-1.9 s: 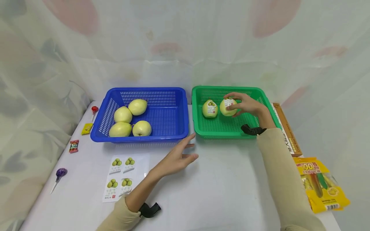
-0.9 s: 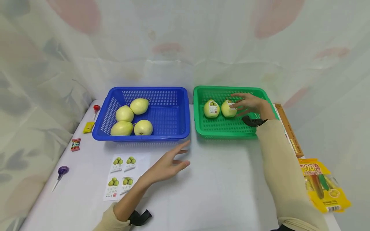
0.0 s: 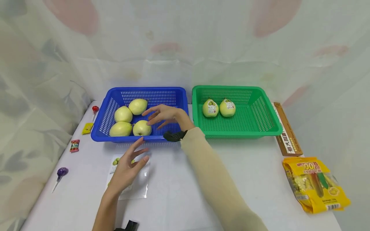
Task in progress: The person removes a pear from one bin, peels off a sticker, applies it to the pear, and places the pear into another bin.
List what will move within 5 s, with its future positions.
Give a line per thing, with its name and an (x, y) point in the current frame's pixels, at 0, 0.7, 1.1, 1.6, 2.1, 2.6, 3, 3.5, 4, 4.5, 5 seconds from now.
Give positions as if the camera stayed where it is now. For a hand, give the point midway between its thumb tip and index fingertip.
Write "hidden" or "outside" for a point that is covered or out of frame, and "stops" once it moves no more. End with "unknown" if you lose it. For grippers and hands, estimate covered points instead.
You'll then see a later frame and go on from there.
yellow pear: (142, 129) (141, 130) (140, 130) (140, 129) (161, 119) (194, 166) (196, 168) (198, 171) stops
left hand: (141, 148) (141, 148) (141, 147) (141, 147) (143, 148) (162, 159) (177, 170) (179, 174) (139, 161) (112, 173) (116, 175)
right hand: (141, 121) (133, 127) (131, 128) (131, 126) (153, 117) (187, 165) (188, 168) (196, 169) (165, 174) (128, 158) (126, 160)

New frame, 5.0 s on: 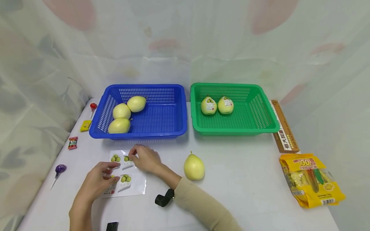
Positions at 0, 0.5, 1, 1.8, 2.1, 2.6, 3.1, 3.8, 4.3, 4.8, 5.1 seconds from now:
pear label sticker: (128, 162) (129, 163) (184, 165) (194, 168) stops
left hand: (114, 173) (114, 171) (135, 164) (186, 168) (187, 167) stops
right hand: (124, 157) (127, 159) (183, 166) (192, 169) (192, 170) (193, 168) (197, 159) (194, 160) (199, 156) (195, 156) (198, 158)

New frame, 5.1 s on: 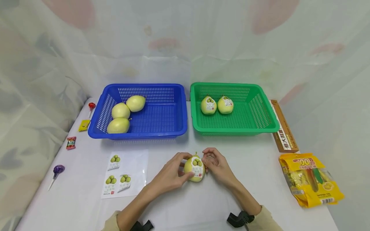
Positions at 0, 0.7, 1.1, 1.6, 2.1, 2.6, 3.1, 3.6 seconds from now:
yellow pear: (195, 169) (194, 168) (194, 169) (235, 107) (243, 106) stops
pear label sticker: (197, 167) (196, 167) (195, 168) (239, 104) (243, 103) (243, 102) (240, 101) (240, 101)
left hand: (189, 166) (188, 165) (185, 162) (191, 145) (195, 142) (195, 145) (158, 149) (130, 145)
right hand: (198, 158) (194, 166) (186, 171) (229, 108) (235, 103) (237, 103) (240, 90) (181, 91)

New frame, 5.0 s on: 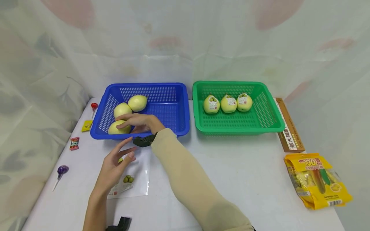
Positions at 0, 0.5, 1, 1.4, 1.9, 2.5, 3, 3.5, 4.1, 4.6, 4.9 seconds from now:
large yellow pear: (120, 128) (120, 128) (125, 112) (157, 113) (199, 178) (194, 176) (190, 176) stops
pear label sticker: (128, 182) (128, 182) (128, 182) (128, 182) (128, 182) (128, 182) (128, 182) (128, 182) (126, 185) (181, 179) (191, 178)
left hand: (127, 146) (128, 147) (127, 147) (129, 147) (162, 160) (183, 175) (172, 173) (109, 180) (113, 186) (142, 178) (179, 179)
right hand: (110, 125) (110, 127) (117, 111) (151, 114) (191, 179) (197, 169) (179, 169) (122, 181) (123, 181) (176, 178) (187, 175)

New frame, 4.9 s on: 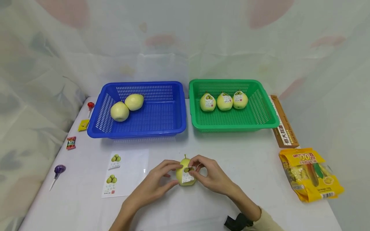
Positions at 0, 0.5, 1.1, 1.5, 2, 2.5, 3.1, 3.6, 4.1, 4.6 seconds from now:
left hand: (176, 176) (178, 173) (182, 174) stops
right hand: (184, 171) (183, 173) (184, 162) (182, 168) (181, 161) (183, 162) (182, 159) (185, 163) (180, 163) (183, 161)

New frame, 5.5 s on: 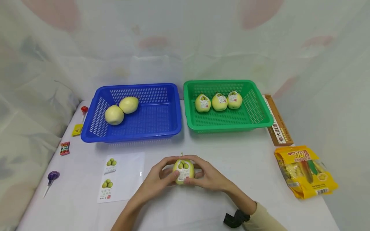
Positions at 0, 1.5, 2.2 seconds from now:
large yellow pear: (183, 171) (202, 120) (199, 122)
pear label sticker: (184, 171) (199, 122) (197, 122)
left hand: (176, 166) (176, 170) (121, 143)
right hand: (178, 169) (200, 118) (159, 89)

